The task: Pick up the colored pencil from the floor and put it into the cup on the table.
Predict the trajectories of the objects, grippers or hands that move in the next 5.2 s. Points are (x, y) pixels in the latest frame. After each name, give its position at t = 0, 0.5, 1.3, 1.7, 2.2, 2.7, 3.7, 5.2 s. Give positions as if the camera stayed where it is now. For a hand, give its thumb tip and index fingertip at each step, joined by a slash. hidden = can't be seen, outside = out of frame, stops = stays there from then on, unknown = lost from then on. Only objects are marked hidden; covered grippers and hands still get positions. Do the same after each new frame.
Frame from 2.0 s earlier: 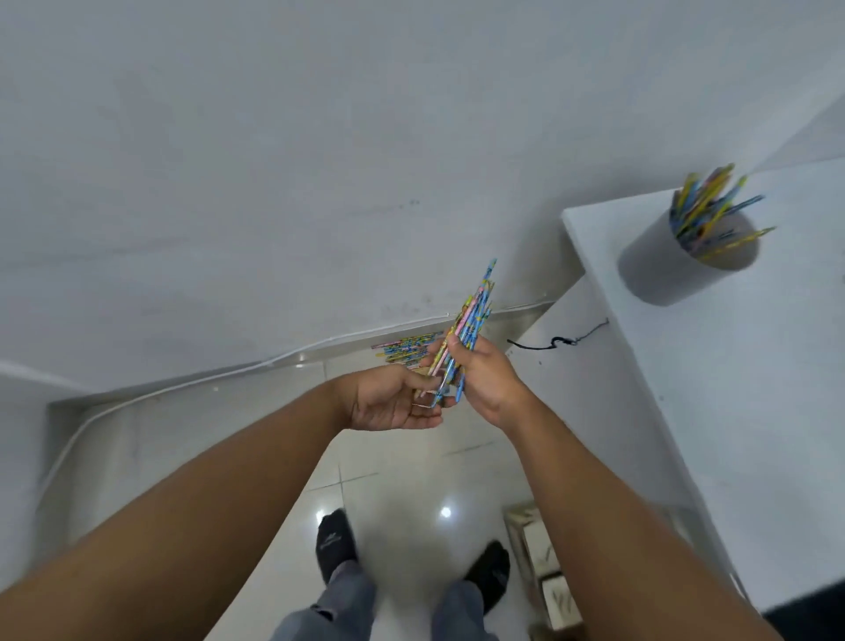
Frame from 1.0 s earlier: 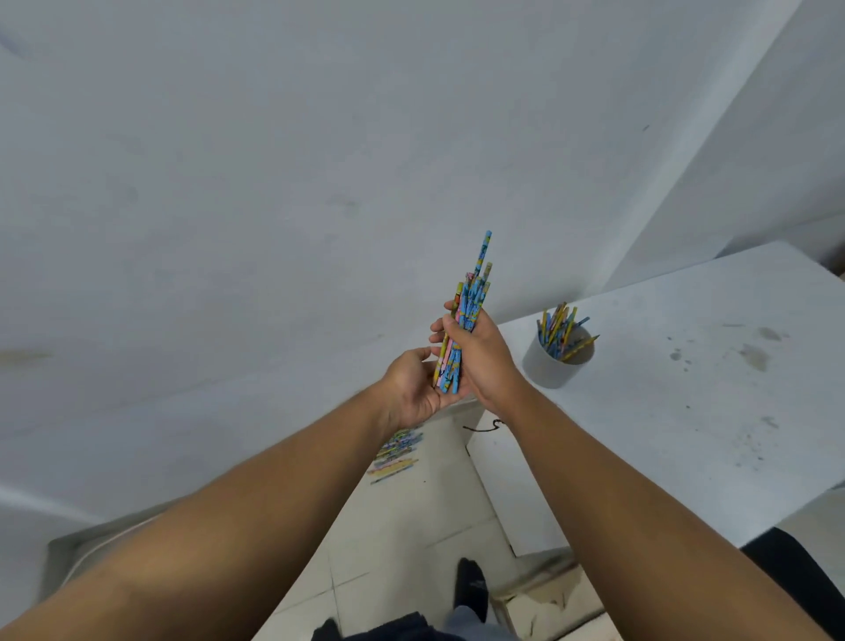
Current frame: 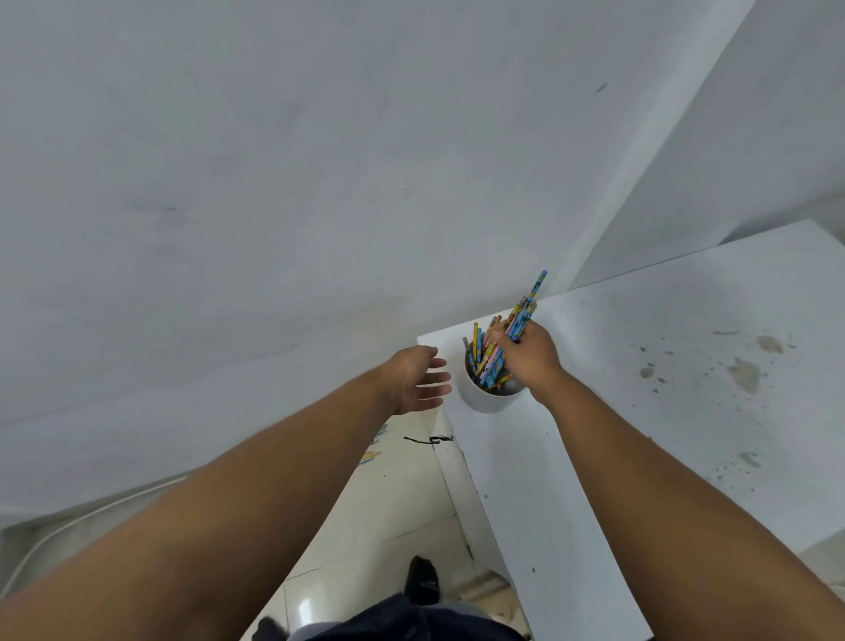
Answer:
bunch of colored pencils: (508, 341) (484, 354) (484, 354) (484, 354) hidden hidden hidden hidden
left hand: (435, 353)/(448, 369) (409, 374)/(416, 379) (265, 420)/(267, 420) (281, 442)/(282, 440) (319, 451)/(320, 444) (339, 442)/(343, 432) (344, 461)/(344, 457) (340, 454)/(339, 454)
right hand: (498, 330)/(499, 332) (501, 346)/(491, 335) (348, 425)/(334, 423) (351, 447)/(341, 442) (368, 442)/(362, 439) (370, 425)/(365, 428) (358, 464)/(360, 459) (375, 460)/(373, 454)

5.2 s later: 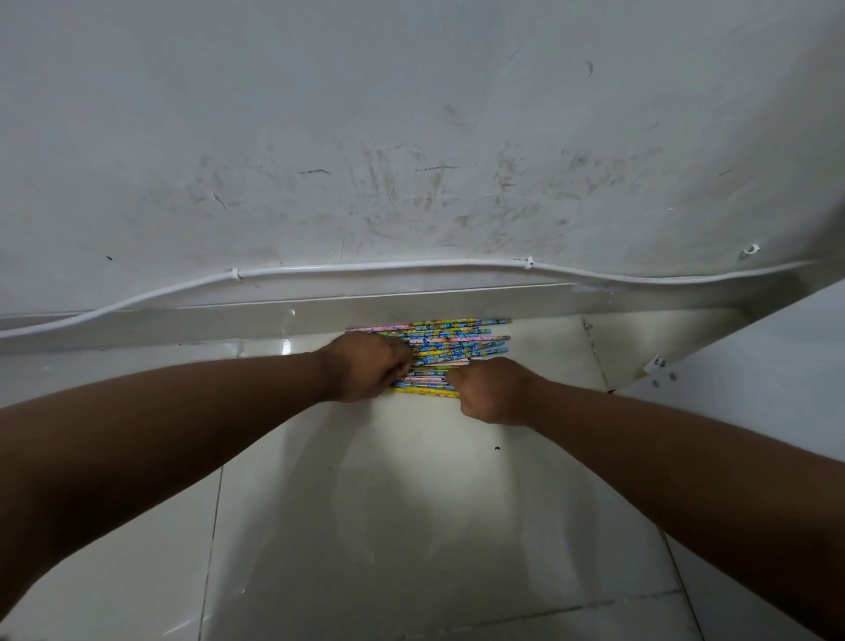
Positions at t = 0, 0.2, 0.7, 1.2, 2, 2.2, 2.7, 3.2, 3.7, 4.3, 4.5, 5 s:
bunch of colored pencils: (429, 381) (426, 383) (429, 383) (439, 371) (439, 370) (441, 365) (451, 352) (493, 347) (494, 325) (558, 271) outside hidden
pair of blue pencils: hidden hidden hidden hidden hidden hidden (460, 395) (466, 395) (464, 374) (465, 309) (523, 204) hidden
left hand: (404, 369)/(399, 371) (399, 378)/(400, 365) (394, 380)/(396, 371) (396, 379)/(405, 359) (406, 374)/(411, 369) (399, 365)/(415, 365) (427, 371)/(418, 346) (462, 421)/(446, 401) (451, 383)/(436, 395) (444, 332)/(464, 334) (481, 245)/(524, 259) unknown
right hand: (477, 406)/(473, 392) (460, 393)/(460, 376) (472, 396)/(458, 376) (485, 373)/(474, 358) (455, 382)/(453, 365) (464, 371)/(459, 360) (499, 358)/(477, 334) (504, 358)/(516, 364) (488, 345)/(510, 358) (510, 297)/(477, 316) (558, 176)/(526, 229) unknown

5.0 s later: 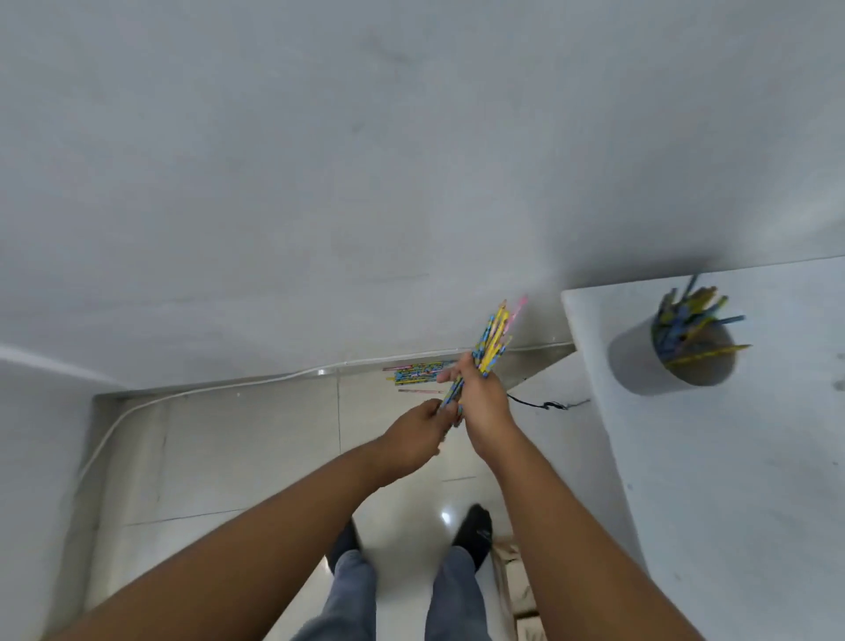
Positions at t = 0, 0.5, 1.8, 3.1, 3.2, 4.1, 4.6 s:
bunch of colored pencils: (482, 357) (638, 332) (700, 324) hidden hidden hidden hidden
pink pencil: hidden (716, 271) hidden (626, 281) (623, 280) (727, 308) (671, 337)
left hand: (456, 401)/(457, 428) (573, 365)/(604, 368) (561, 371)/(563, 375) (524, 291)/(524, 299) (518, 293)/(516, 301) (530, 336)/(527, 344) (472, 344)/(473, 350)
right hand: (468, 354)/(447, 381) (627, 318)/(606, 336) (707, 335)/(706, 316) (593, 310)/(620, 291) (597, 309)/(628, 287) (708, 318)/(707, 316) (584, 336)/(593, 319)

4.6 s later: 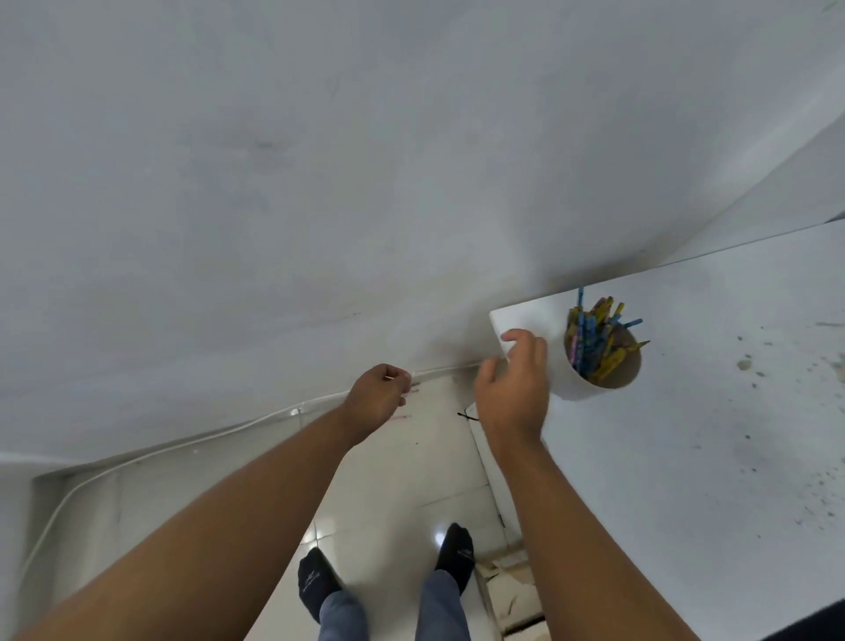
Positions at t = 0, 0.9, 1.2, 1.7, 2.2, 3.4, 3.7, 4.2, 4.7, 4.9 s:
bunch of colored pencils: hidden (383, 406) (383, 406) (380, 409) (381, 413) (384, 415) (387, 413) (415, 400) stops
left hand: (404, 378)/(407, 382) (363, 414)/(363, 407) (370, 420)/(370, 412) (363, 418)/(364, 407) (365, 418)/(368, 411) (372, 423)/(375, 415) (378, 419)/(383, 410) (393, 421)/(390, 400) (383, 426)/(384, 417) (382, 418)/(381, 415)
right hand: (501, 359)/(507, 342) (396, 422)/(394, 413) (395, 425)/(394, 413) (401, 414)/(401, 410) (407, 414)/(404, 408) (399, 413)/(397, 412) (396, 417)/(391, 410) (424, 405)/(424, 397) (423, 405)/(422, 400) (419, 408)/(418, 403)

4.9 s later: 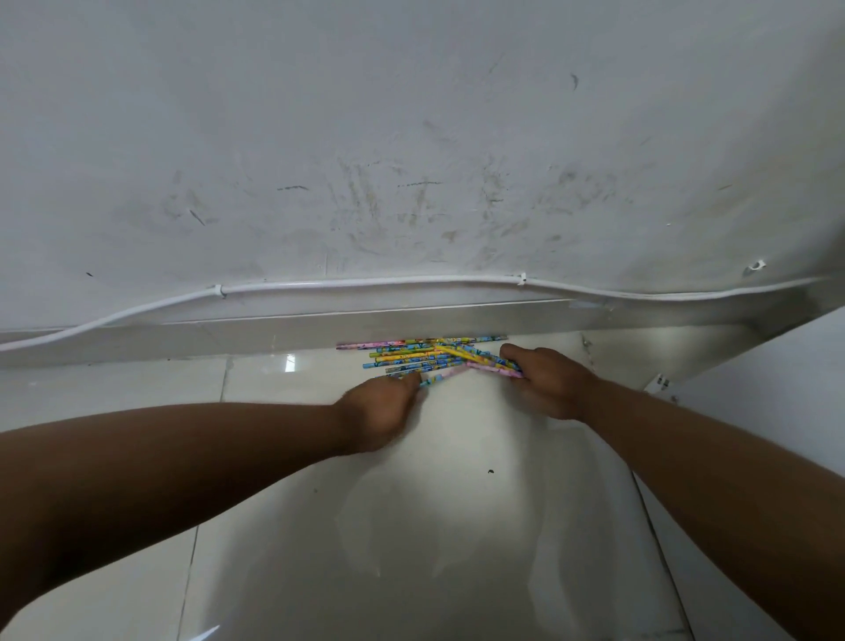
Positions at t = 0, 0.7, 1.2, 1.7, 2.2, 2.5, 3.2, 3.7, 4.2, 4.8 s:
bunch of colored pencils: (491, 361) (494, 340) hidden hidden hidden hidden hidden hidden hidden hidden
pink and blue pencil pair: (425, 381) (362, 304) hidden hidden hidden hidden hidden hidden hidden hidden
left hand: (419, 388)/(415, 384) (380, 260)/(377, 339) unknown
right hand: (511, 380)/(509, 371) (484, 415)/(495, 379) unknown

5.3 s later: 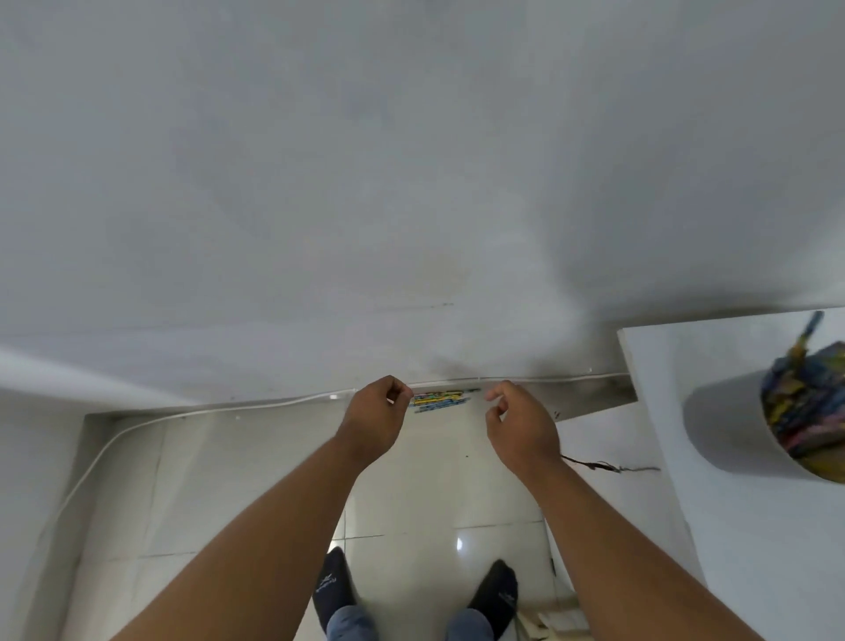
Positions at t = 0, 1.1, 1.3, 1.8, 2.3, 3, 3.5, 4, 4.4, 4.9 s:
bunch of yellow and blue pencils: (440, 400) (440, 400) (435, 402) (438, 405) (433, 409) (450, 412) (479, 401) (474, 392) (448, 396) (459, 381)
left hand: (405, 392)/(407, 401) (416, 418)/(423, 402) (413, 418)/(419, 405) (421, 412)/(426, 406) (416, 412)/(418, 406) (426, 410)/(424, 402) (440, 410)/(438, 405) (430, 413)/(433, 405) (435, 418)/(428, 418) (440, 405)/(420, 407)
right hand: (498, 413)/(489, 404) (450, 414)/(447, 408) (452, 411)/(452, 407) (453, 411)/(452, 403) (456, 417)/(451, 413) (465, 417)/(457, 407) (491, 410)/(486, 397) (475, 406)/(481, 401) (452, 409)/(459, 409) (459, 393)/(474, 400)

